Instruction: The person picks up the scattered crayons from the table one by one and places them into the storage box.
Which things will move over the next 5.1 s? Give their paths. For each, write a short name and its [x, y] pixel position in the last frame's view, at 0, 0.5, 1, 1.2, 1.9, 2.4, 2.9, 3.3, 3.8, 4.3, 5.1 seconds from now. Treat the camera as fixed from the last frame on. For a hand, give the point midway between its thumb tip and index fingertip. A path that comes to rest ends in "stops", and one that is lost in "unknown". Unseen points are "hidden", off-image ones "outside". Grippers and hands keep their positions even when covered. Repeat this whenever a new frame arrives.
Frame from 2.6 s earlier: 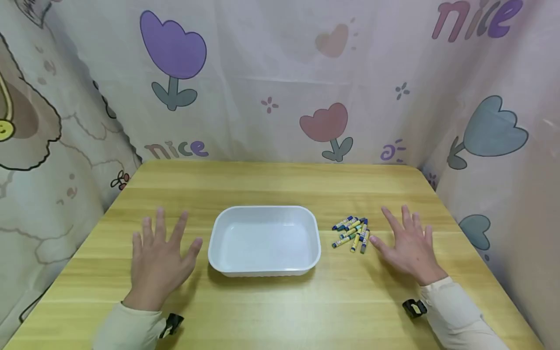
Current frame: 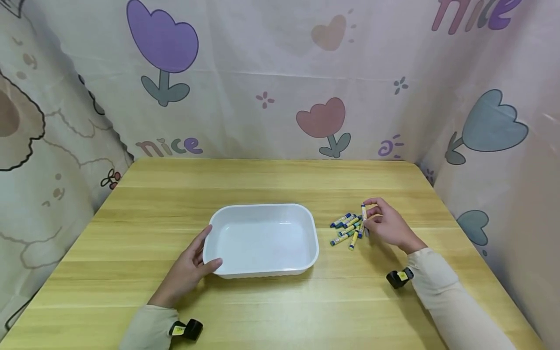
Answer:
gray crayon with yellow wrapper: [365, 220] [350, 214] [335, 208] [328, 207] [303, 209] [287, 213] [273, 226] [254, 263] stops
right hand: [360, 214] [344, 209] [328, 205] [321, 204] [292, 206] [276, 211] [263, 219] [271, 213] [297, 202] [322, 202] [349, 212]

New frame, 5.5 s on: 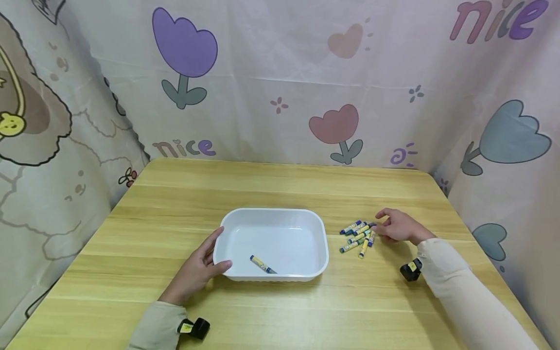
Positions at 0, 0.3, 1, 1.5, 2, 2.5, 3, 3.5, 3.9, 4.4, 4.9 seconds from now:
blue crayon with yellow wrapper: [373, 236] [373, 236] [373, 235] [374, 230] [372, 223] [368, 219] [363, 216] [354, 216] [345, 214] [336, 216] [323, 214]
right hand: [371, 226] [373, 231] [372, 233] [369, 227] [365, 219] [361, 216] [354, 212] [345, 212] [336, 211] [325, 212] [311, 210]

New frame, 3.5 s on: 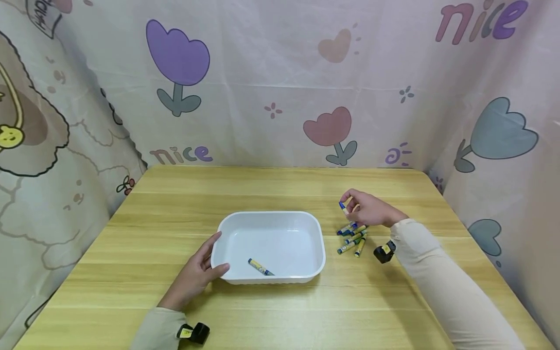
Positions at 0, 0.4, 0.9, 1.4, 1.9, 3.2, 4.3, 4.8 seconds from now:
blue crayon with yellow wrapper: [348, 215] [339, 213] [329, 215] [316, 214] [305, 215] [278, 242] stops
right hand: [340, 212] [331, 211] [321, 213] [307, 211] [293, 214] [277, 222] [327, 213] [344, 216]

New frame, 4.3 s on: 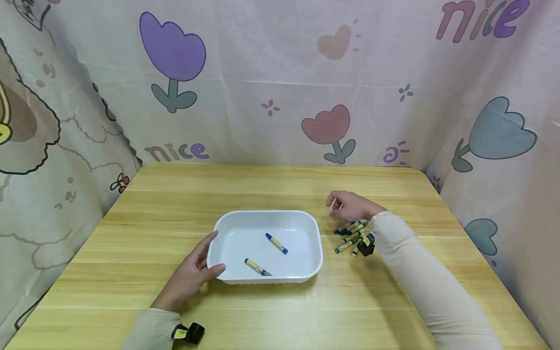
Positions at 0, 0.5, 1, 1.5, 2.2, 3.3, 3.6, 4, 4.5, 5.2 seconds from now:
gray-blue crayon with yellow wrapper: hidden hidden [355, 230] [358, 229] [358, 221] [337, 212] [327, 212] [313, 214] [297, 218] [290, 236]
right hand: [325, 212] [341, 215] [356, 221] [361, 229] [357, 214] [325, 206] [315, 206] [299, 209] [283, 215] [283, 214]

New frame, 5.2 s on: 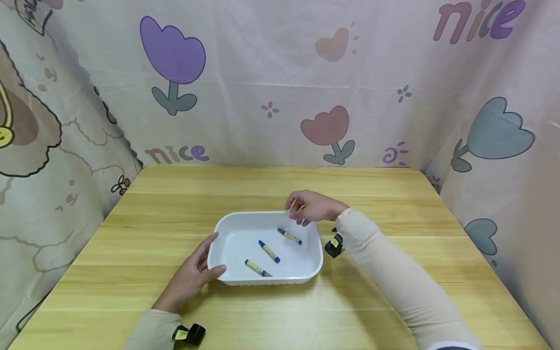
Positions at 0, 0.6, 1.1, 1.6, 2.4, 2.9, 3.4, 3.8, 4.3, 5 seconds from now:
dark blue crayon with yellow wrapper: [344, 226] [344, 226] [344, 226] [344, 226] [343, 221] [342, 217] [339, 216] [332, 216] [320, 215] [305, 216]
right hand: [283, 215] [305, 207] [330, 211] [340, 220] [339, 222] [336, 217] [330, 214] [322, 210] [309, 210] [292, 212]

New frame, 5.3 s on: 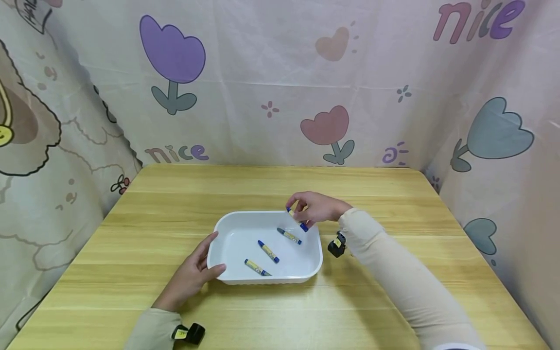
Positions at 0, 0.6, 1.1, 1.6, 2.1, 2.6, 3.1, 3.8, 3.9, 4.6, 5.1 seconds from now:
dark blue crayon with yellow wrapper: [297, 219] [285, 226] [279, 246] stops
teal crayon with yellow wrapper: [349, 230] [349, 230] [349, 230] [349, 230] [349, 230] [349, 230] [349, 230] [351, 232] [351, 232] [348, 220] [338, 215]
right hand: [284, 214] [271, 222] [277, 218] [298, 209] [316, 211] [332, 217] [340, 223] [345, 234] [345, 234] [338, 219] [323, 210]

